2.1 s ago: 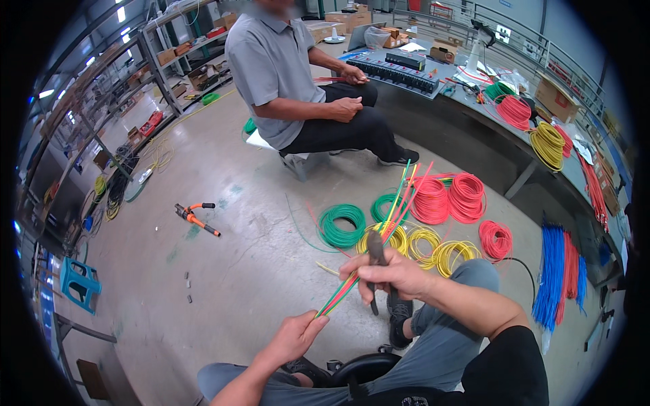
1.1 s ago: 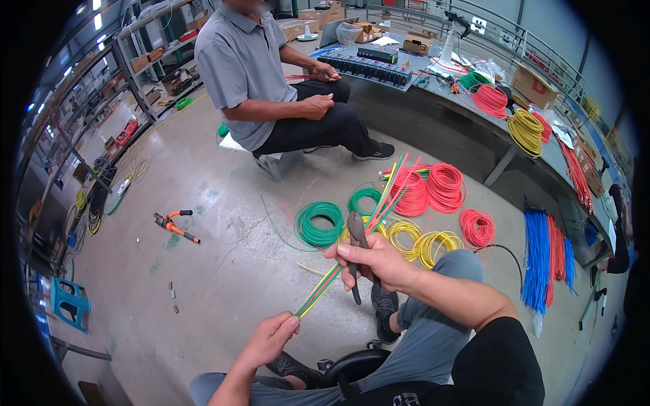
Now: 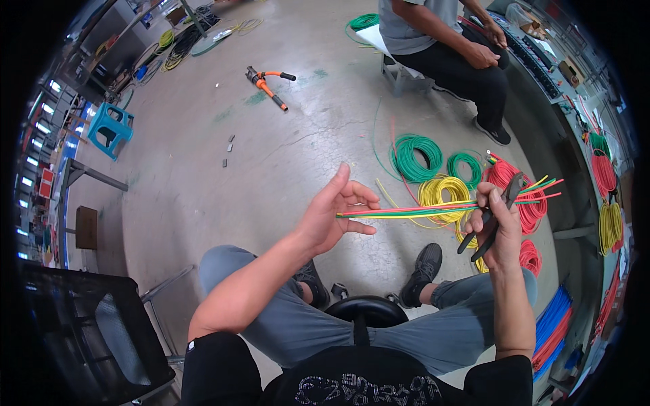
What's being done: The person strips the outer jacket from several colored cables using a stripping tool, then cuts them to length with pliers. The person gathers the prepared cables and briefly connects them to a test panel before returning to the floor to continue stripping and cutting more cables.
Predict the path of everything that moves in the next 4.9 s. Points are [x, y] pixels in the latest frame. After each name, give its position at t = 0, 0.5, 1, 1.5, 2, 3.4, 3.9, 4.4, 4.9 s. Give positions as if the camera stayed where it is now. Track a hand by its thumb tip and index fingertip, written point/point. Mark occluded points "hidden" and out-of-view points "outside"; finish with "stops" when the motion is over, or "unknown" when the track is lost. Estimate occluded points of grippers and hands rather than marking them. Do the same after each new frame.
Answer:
bundle of red, yellow and green wires: [452, 207] [454, 209] [459, 211] [463, 215] [474, 211] [459, 224] [394, 161] [387, 162] [355, 172]
black cutting pliers: [496, 215] [492, 215] [495, 214] [495, 218] [470, 222] [519, 217] [500, 209] [498, 209] [500, 217]
left hand: [338, 165]/[374, 200] [350, 169]/[382, 195] [334, 158]/[384, 180] [366, 175]/[402, 201] [392, 239]/[388, 261] [389, 246]/[373, 261] [366, 201]/[357, 228] [361, 198]/[357, 226] [350, 185]/[355, 210]
right hand: [498, 190]/[479, 187] [487, 197]/[472, 190] [482, 205]/[473, 195] [475, 208]/[472, 197] [448, 223]/[442, 214] [497, 207]/[496, 186] [483, 206]/[474, 190] [483, 207]/[473, 198] [493, 203]/[481, 201]

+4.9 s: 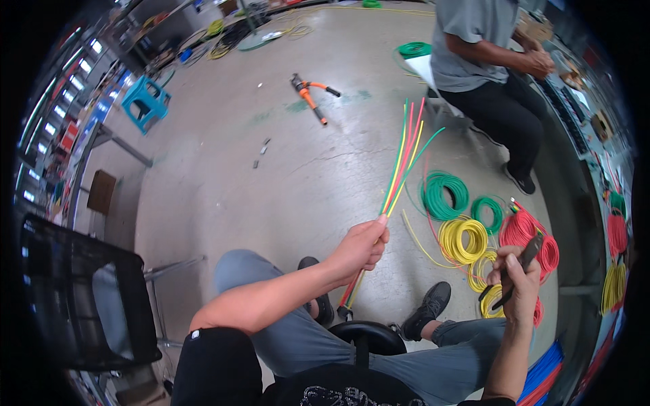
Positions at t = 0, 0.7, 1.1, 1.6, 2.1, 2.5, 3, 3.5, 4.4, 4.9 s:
bundle of red, yellow and green wires: [390, 205] [344, 181] [335, 182] [194, 43] hidden [70, 77] [38, 167] [49, 228] [48, 245] [48, 245]
black cutting pliers: [516, 269] [455, 243] [435, 254] [292, 127] [92, 62] [89, 84] [102, 80] [84, 119] [63, 153] [55, 186]
short blue wire: hidden hidden hidden hidden hidden hidden hidden [48, 320] [63, 339] [58, 328]
left hand: [383, 217]/[383, 241] [343, 207]/[350, 223] [333, 206]/[348, 221] [223, 134]/[262, 182] [49, 119]/[56, 151] [68, 121]/[76, 138] [44, 166]/[51, 171] [56, 224]/[60, 228] [84, 352]/[87, 359] [79, 333]/[81, 334]
right hand: [512, 255]/[501, 252] [443, 249]/[436, 251] [422, 257]/[425, 264] [251, 113]/[271, 133] [85, 78]/[89, 81] [82, 92]/[87, 99] [95, 91]/[100, 95] [81, 128]/[86, 128] [63, 161]/[67, 158] [56, 193]/[59, 190]

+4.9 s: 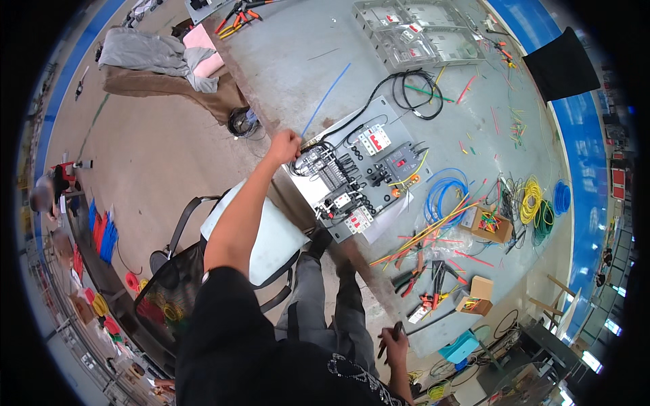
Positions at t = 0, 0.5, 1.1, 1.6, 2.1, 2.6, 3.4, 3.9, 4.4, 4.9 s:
black cutting pliers: [393, 337] [410, 195] [390, 183] stops
short blue wire: [324, 98] [350, 187] [352, 186] stops
left hand: [295, 138]/[293, 140] [307, 209]/[304, 211] [313, 209]/[310, 211] [314, 210]/[313, 211] [317, 206]/[313, 211] [299, 227]/[300, 232] [314, 208]/[316, 212] stops
right hand: [386, 330]/[384, 331] [399, 183]/[397, 187] [382, 169]/[384, 171] [378, 169]/[380, 172] stops

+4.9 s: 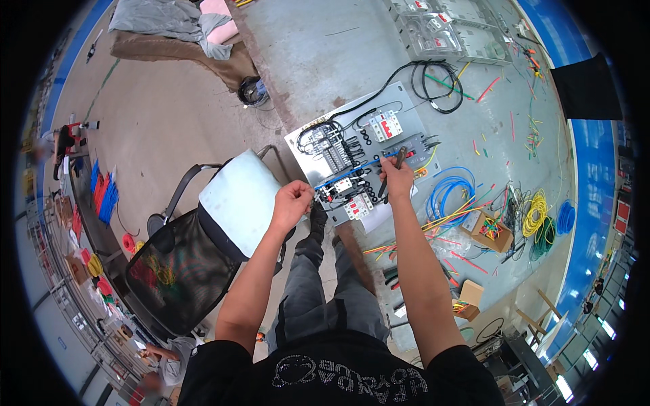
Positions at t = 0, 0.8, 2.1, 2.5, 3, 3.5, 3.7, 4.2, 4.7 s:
black cutting pliers: [394, 170] [394, 171] [394, 169] [394, 173] [394, 168] [394, 181] [374, 225] [329, 305] [267, 356]
short blue wire: [357, 168] [355, 169] [363, 166] [365, 165] [364, 164] [365, 179] [343, 229] [308, 306] [262, 358]
left hand: [312, 191]/[311, 196] [303, 186]/[308, 193] [359, 169]/[356, 170] [357, 169]/[354, 170] [359, 169]/[355, 170] [352, 190]/[352, 195] [333, 238]/[335, 243] [294, 324]/[302, 320] [265, 365]/[273, 362]
right hand: [383, 158]/[385, 161] [383, 157]/[385, 161] [382, 158]/[384, 161] [384, 161]/[385, 160] [382, 157]/[386, 160] [386, 168]/[384, 170] [366, 206]/[360, 209] [316, 297]/[314, 297] [254, 354]/[257, 351]

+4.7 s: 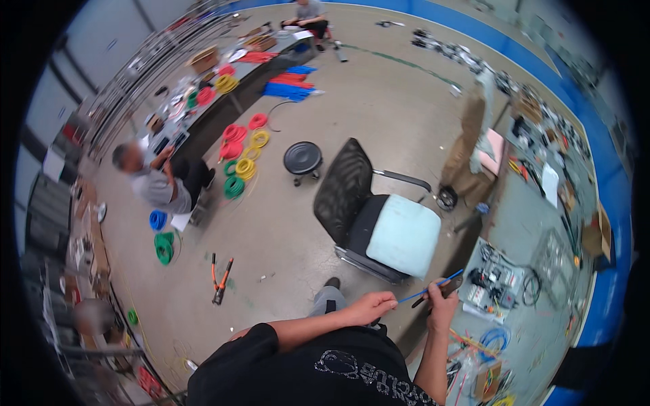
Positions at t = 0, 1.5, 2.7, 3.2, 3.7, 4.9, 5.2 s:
black cutting pliers: [441, 292] [240, 134] [244, 132] [240, 139] [236, 160] [238, 167] [239, 169]
short blue wire: [416, 294] [216, 217] [233, 204] [239, 203] [233, 167] [256, 168] [265, 164]
length of green wire: hidden hidden [236, 207] [241, 207] [235, 165] [249, 167] [254, 166]
left hand: [396, 303]/[393, 309] [216, 227]/[217, 230] [232, 209]/[232, 210] [239, 206]/[241, 210] [236, 165]/[239, 165] [257, 165]/[259, 164] [265, 163]/[268, 161]
right hand: [434, 284]/[435, 285] [236, 138]/[240, 141] [246, 135]/[246, 134] [243, 143]/[244, 142] [232, 162]/[234, 166] [236, 171]/[237, 171] [236, 173]/[237, 173]

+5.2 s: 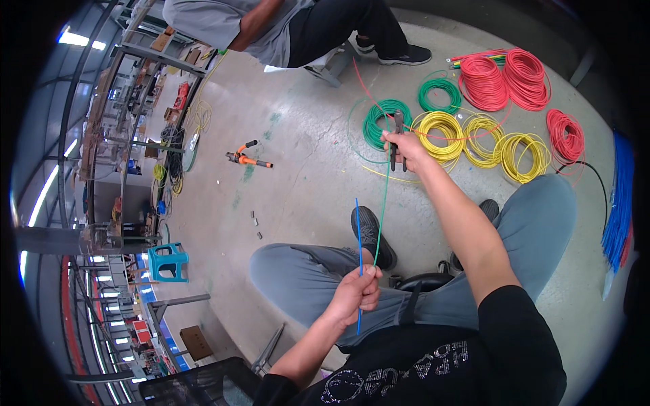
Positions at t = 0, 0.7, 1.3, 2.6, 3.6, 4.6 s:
black cutting pliers: [397, 139] [396, 157] [397, 159] [403, 172] [401, 174] [396, 168]
short blue wire: [361, 264] [379, 193] [380, 198] [363, 188] [361, 192] [323, 172]
length of green wire: [384, 206] [378, 214] [374, 219] [361, 191] [359, 196] [327, 174]
left hand: [370, 260]/[376, 269] [386, 191]/[399, 203] [378, 202]/[390, 200] [361, 195]/[366, 195] [360, 198]/[366, 195] [323, 181]/[325, 186]
right hand: [381, 135]/[382, 139] [381, 154]/[376, 159] [382, 158]/[381, 165] [395, 174]/[399, 173] [392, 177]/[395, 174] [386, 180]/[398, 183]

